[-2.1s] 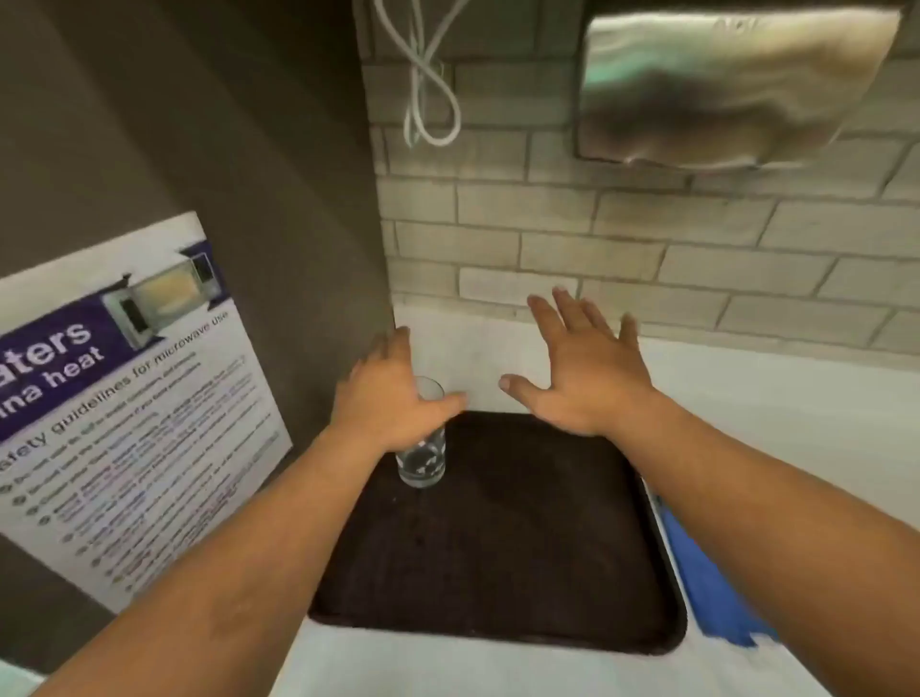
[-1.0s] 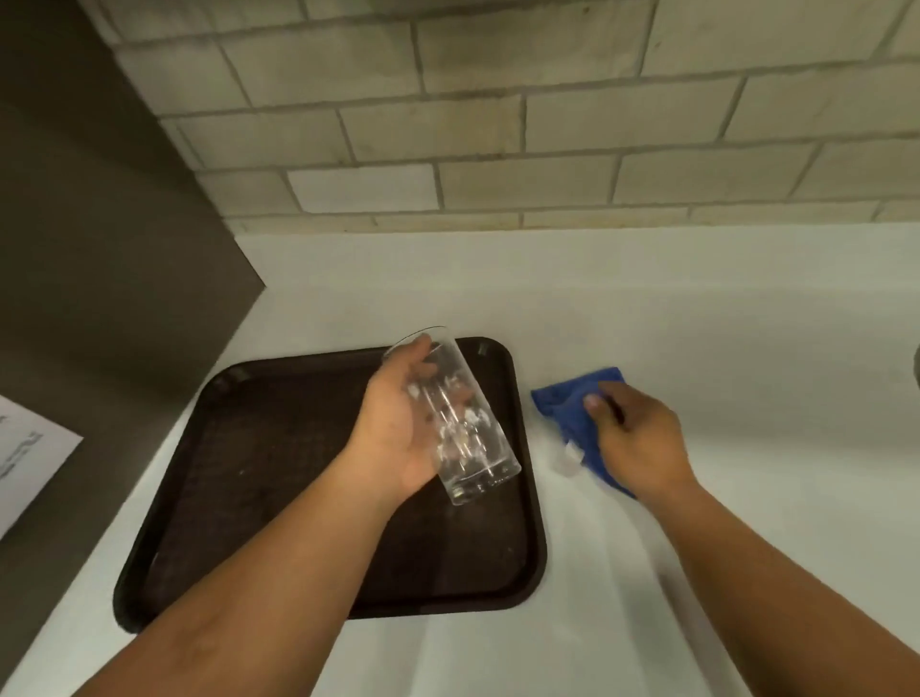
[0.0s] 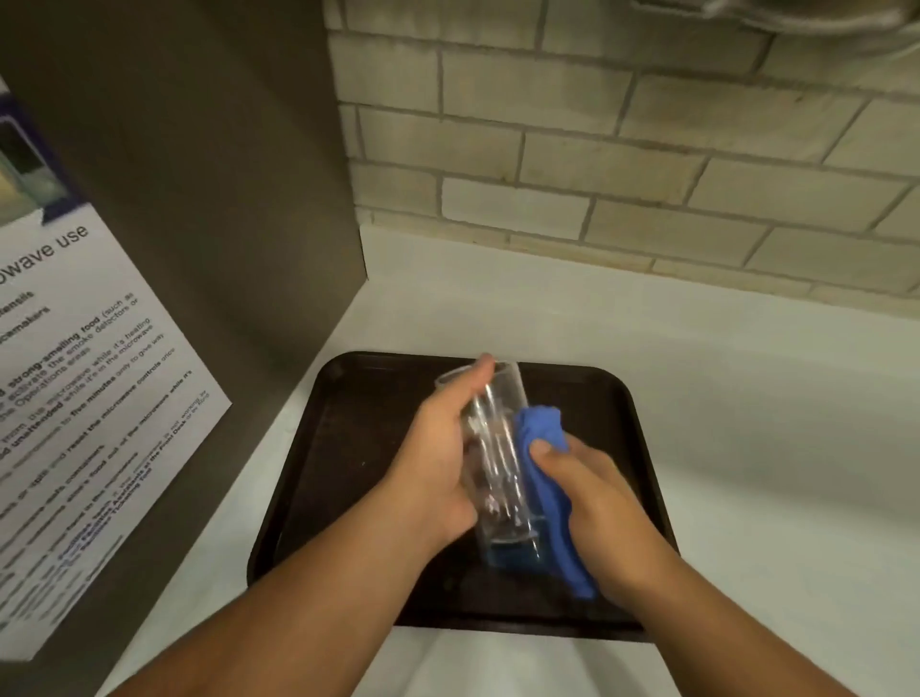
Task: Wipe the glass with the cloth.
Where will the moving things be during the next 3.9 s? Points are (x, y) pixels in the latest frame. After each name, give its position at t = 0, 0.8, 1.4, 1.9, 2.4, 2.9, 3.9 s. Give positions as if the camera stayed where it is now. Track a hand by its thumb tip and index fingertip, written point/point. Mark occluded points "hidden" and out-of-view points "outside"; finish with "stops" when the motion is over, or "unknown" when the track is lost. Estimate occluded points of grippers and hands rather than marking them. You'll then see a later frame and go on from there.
clear drinking glass: (496, 463) (517, 468) (504, 450) (490, 431) (492, 423) (502, 415) (485, 405)
blue cloth: (548, 489) (546, 432) (545, 472) (519, 438) (533, 452) (549, 405) (536, 441)
left hand: (497, 364)/(524, 407) (524, 369)/(554, 401) (502, 362)/(537, 401) (481, 338)/(517, 385) (472, 324)/(509, 380) (448, 325)/(509, 378) (449, 316)/(504, 372)
right hand: (517, 457)/(499, 453) (529, 388)/(506, 404) (519, 435)/(497, 436) (493, 457)/(487, 418) (512, 409)/(492, 408) (538, 357)/(511, 387) (515, 387)/(488, 404)

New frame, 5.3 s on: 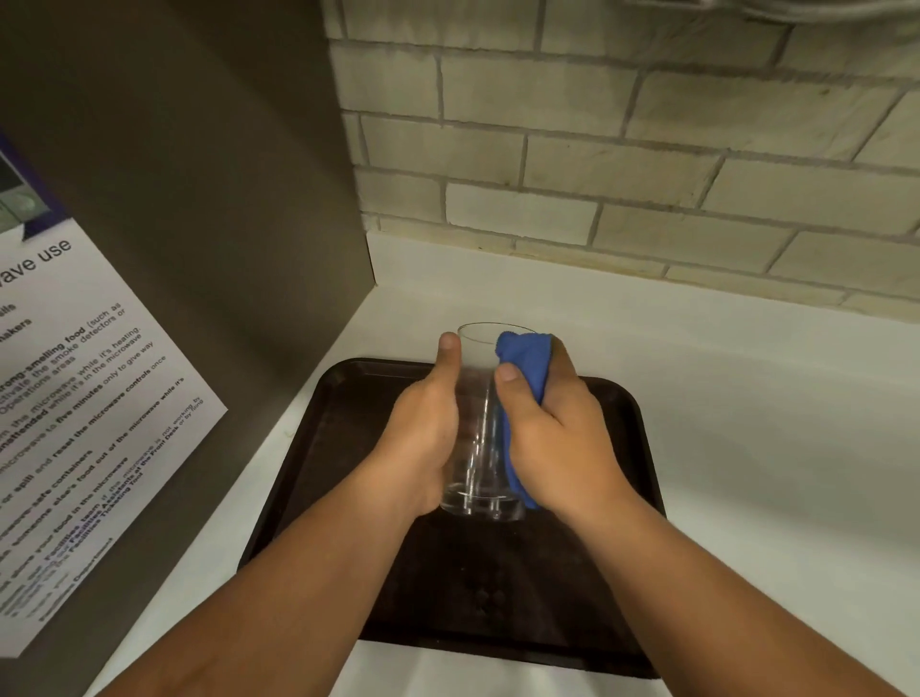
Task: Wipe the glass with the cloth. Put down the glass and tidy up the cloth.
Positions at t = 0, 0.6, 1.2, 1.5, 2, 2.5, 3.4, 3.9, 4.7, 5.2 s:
clear drinking glass: (483, 423) (470, 413) (494, 429) (479, 415) (479, 417) (467, 397) (474, 406) (488, 412) (473, 375) (428, 437)
blue cloth: (522, 381) (490, 423) (528, 393) (493, 425) (509, 375) (496, 372) (501, 372) (530, 389) (509, 462) (563, 397)
left hand: (455, 332)/(500, 378) (431, 337)/(495, 382) (471, 325)/(524, 381) (440, 333)/(490, 383) (460, 323)/(501, 361) (456, 320)/(511, 361) (458, 317)/(516, 369) (456, 312)/(512, 368) (500, 364)/(471, 318) (459, 457)/(432, 393)
right hand: (506, 364)/(500, 356) (461, 438)/(493, 373) (532, 335)/(506, 357) (465, 439)/(498, 377) (504, 324)/(486, 334) (479, 371)/(479, 348) (477, 378)/(495, 336) (525, 333)/(497, 366) (525, 360)/(466, 388) (634, 335)/(541, 355)

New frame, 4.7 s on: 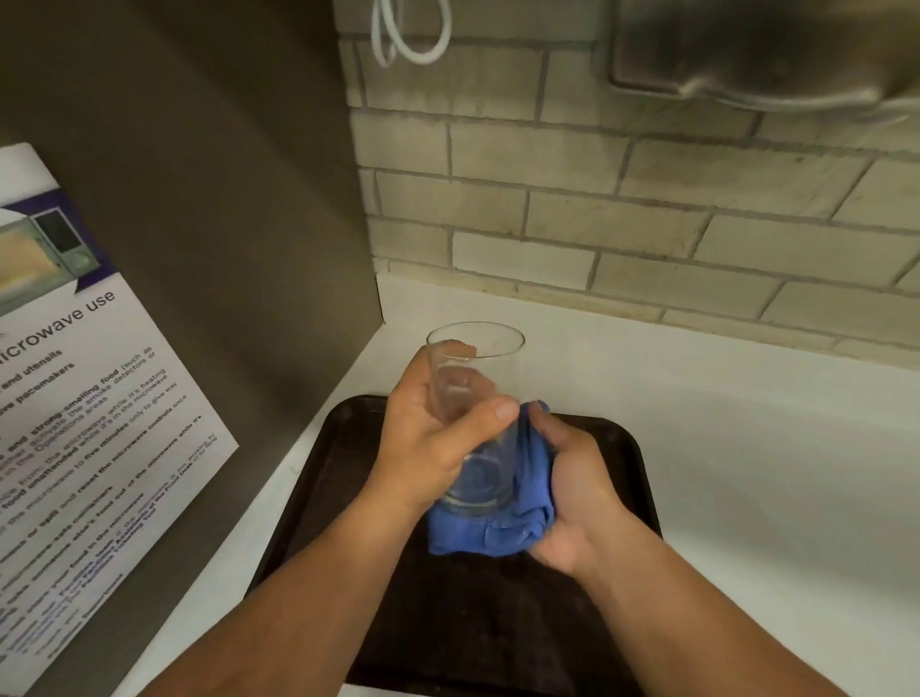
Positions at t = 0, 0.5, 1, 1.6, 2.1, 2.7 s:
clear drinking glass: (476, 418) (432, 476) (458, 499) stops
blue cloth: (510, 503) (562, 439) (605, 378) (776, 422) (780, 653) (727, 542)
left hand: (501, 408)/(475, 363) (461, 497)/(437, 432) (537, 322)/(541, 336) (799, 371)/(795, 384) outside/(745, 648) (792, 671)/(700, 498)
right hand: (526, 403)/(469, 429) (629, 381)/(540, 399) (715, 320)/(579, 322) (835, 407)/(861, 396) (821, 657)/(840, 674) (731, 578)/(717, 506)

